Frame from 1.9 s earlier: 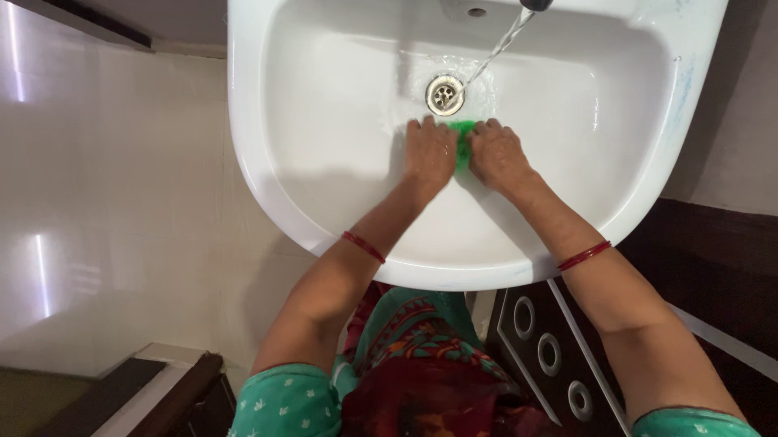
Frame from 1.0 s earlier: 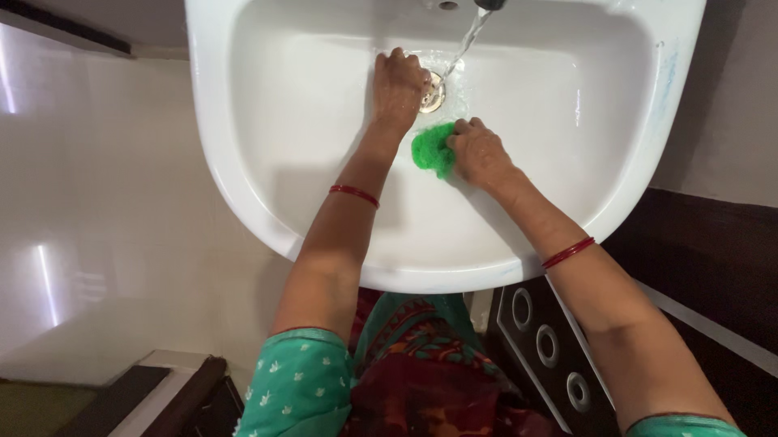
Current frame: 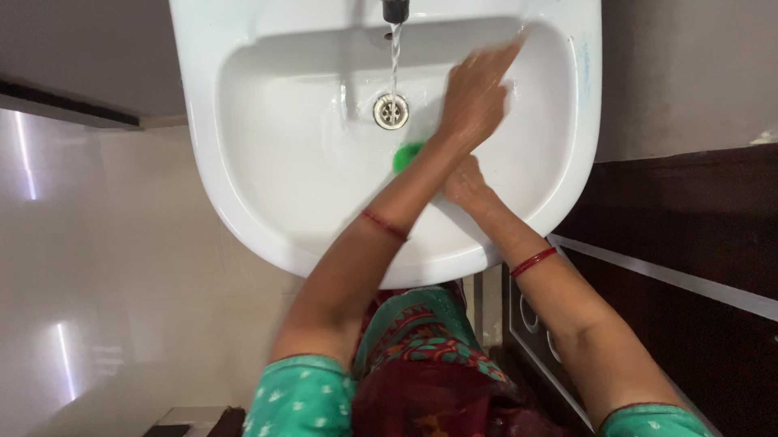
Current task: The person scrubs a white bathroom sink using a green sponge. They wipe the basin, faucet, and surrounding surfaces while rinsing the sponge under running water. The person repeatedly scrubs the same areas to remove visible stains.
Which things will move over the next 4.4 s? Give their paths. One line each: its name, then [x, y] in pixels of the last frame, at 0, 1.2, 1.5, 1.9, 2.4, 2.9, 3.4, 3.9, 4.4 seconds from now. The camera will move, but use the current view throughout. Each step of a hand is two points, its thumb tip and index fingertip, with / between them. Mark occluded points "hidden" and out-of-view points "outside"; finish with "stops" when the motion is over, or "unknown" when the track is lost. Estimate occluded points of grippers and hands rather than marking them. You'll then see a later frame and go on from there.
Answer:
green scrubbing sponge: [413, 159] [442, 92] [333, 93] [406, 143] [408, 176] [380, 182] [452, 190] [423, 185] [385, 169]
left hand: [497, 92]/[513, 44] [438, 124]/[432, 91] [344, 130]/[326, 97] [416, 176]/[401, 142] [405, 207]/[403, 207] [390, 192]/[364, 180] [444, 193]/[437, 185] [417, 190]/[417, 190] [368, 200]/[380, 166]
right hand: [427, 161]/[433, 149] [450, 123]/[438, 94] [345, 121]/[335, 93] [423, 170]/[403, 149] [409, 187]/[408, 184] [394, 201]/[379, 188] [459, 204]/[453, 194] [431, 197]/[423, 186] [407, 203]/[387, 176]

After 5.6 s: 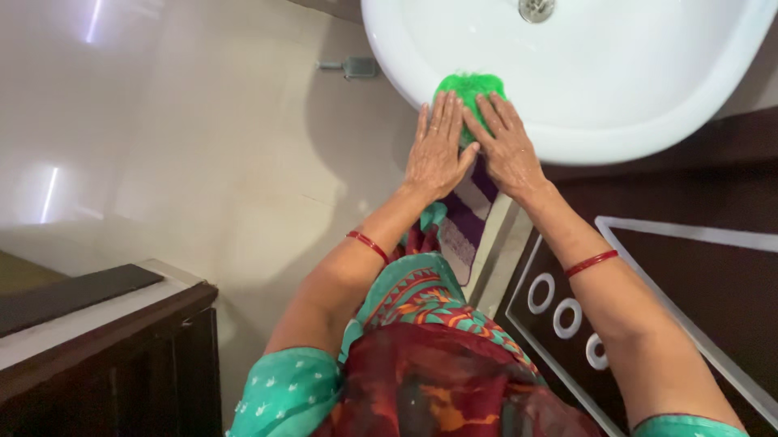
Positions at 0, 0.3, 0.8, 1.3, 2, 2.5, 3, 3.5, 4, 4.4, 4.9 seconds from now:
green scrubbing sponge: [470, 97] [409, 60] outside [413, 2] outside outside outside outside outside outside outside
left hand: [473, 146]/[453, 99] [421, 94]/[398, 55] outside [408, 49]/[396, 2] outside outside outside outside outside outside outside
right hand: [479, 139]/[460, 107] [420, 104]/[409, 65] outside [403, 53]/[404, 3] outside outside outside outside outside outside outside

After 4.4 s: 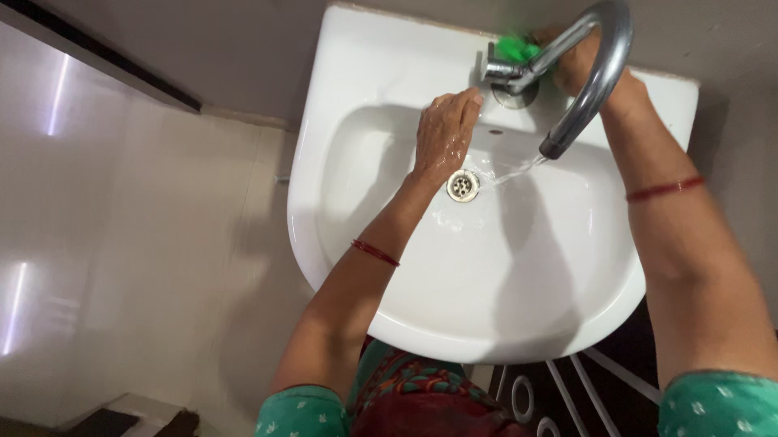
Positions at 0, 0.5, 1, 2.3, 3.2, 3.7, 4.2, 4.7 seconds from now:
green scrubbing sponge: [518, 50] [474, 106] [464, 63] [442, 83] [546, 85] [564, 112] [620, 120] [587, 80]
left hand: [478, 101]/[475, 90] [467, 121]/[460, 94] [463, 80]/[457, 53] [456, 109]/[427, 76] [556, 129]/[532, 91] [587, 166]/[561, 127] [601, 167]/[597, 125] [600, 120]/[576, 79]
right hand: [554, 55]/[539, 45] [442, 158]/[463, 106] [416, 93]/[457, 49] [411, 129]/[428, 79] [524, 117]/[543, 81] [546, 151]/[553, 111] [567, 150]/[604, 115] [553, 117]/[578, 78]

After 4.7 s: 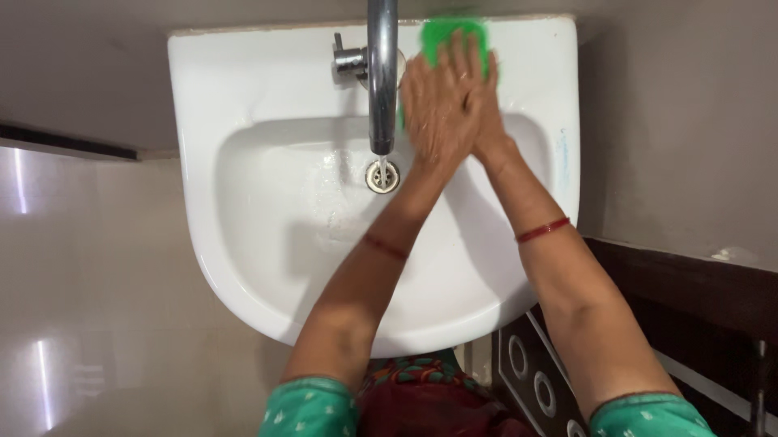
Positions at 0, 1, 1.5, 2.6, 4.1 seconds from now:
green scrubbing sponge: [453, 49] [556, 134] [544, 208] [391, 281] [410, 265]
left hand: [476, 90]/[439, 51] [544, 174]/[553, 129] [521, 241]/[539, 203] [418, 287]/[416, 258] [399, 263]/[404, 232]
right hand: [434, 97]/[449, 46] [504, 163]/[554, 129] [488, 229]/[542, 201] [392, 294]/[398, 264] [423, 266]/[414, 252]

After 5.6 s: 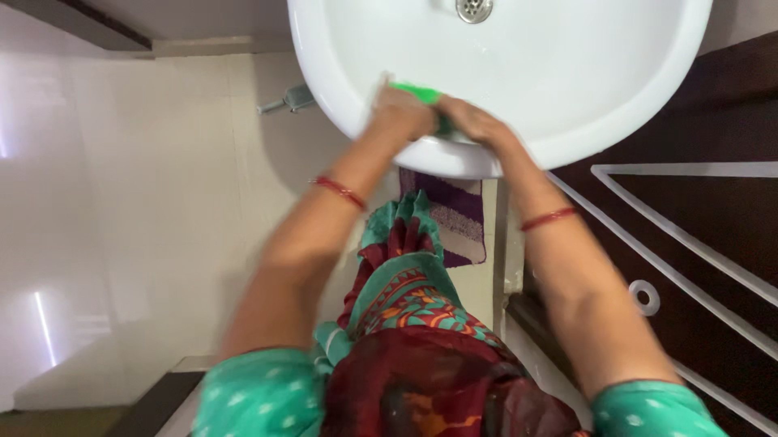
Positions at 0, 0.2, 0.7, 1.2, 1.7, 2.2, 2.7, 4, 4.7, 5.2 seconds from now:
green scrubbing sponge: [422, 104] [413, 109] [400, 87] [507, 117] [479, 125] [541, 65] outside [525, 39] outside [431, 82]
left hand: [429, 117]/[423, 111] [417, 109]/[407, 99] [407, 103]/[403, 95] [503, 145]/[508, 139] [479, 142]/[479, 141] [541, 103]/[537, 73] [581, 43]/[579, 1] [522, 80]/[519, 40] [415, 25]/outside [440, 116]/[433, 88]
right hand: [435, 97]/[431, 105] [427, 97]/[414, 108] [416, 94]/[412, 103] [514, 121]/[500, 119] [491, 127]/[480, 123] [554, 86]/[557, 87] [600, 9]/[603, 5] [536, 73]/[530, 45] [422, 29]/outside [445, 113]/[434, 87]

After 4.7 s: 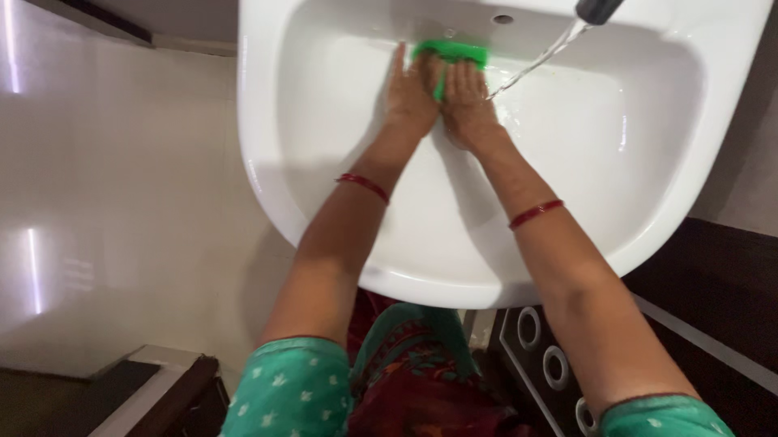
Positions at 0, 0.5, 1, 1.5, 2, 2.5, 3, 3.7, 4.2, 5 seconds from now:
green scrubbing sponge: [449, 63] [445, 151] [420, 168] [416, 132] [507, 129] [391, 90] [556, 75] [611, 47] outside [504, 7]
left hand: [438, 100]/[440, 57] [448, 184]/[446, 155] [423, 209]/[410, 180] [409, 170]/[413, 136] [494, 167]/[499, 130] [395, 157]/[396, 104] [549, 111]/[545, 75] [568, 71]/[594, 54] [468, 30]/outside [489, 36]/[500, 8]
right hand: [445, 102]/[450, 63] [452, 186]/[447, 158] [430, 212]/[417, 177] [423, 174]/[415, 141] [505, 168]/[505, 133] [418, 134]/[389, 101] [558, 119]/[556, 76] [571, 83]/[589, 70] [484, 46]/[502, 3] [516, 42]/[495, 18]

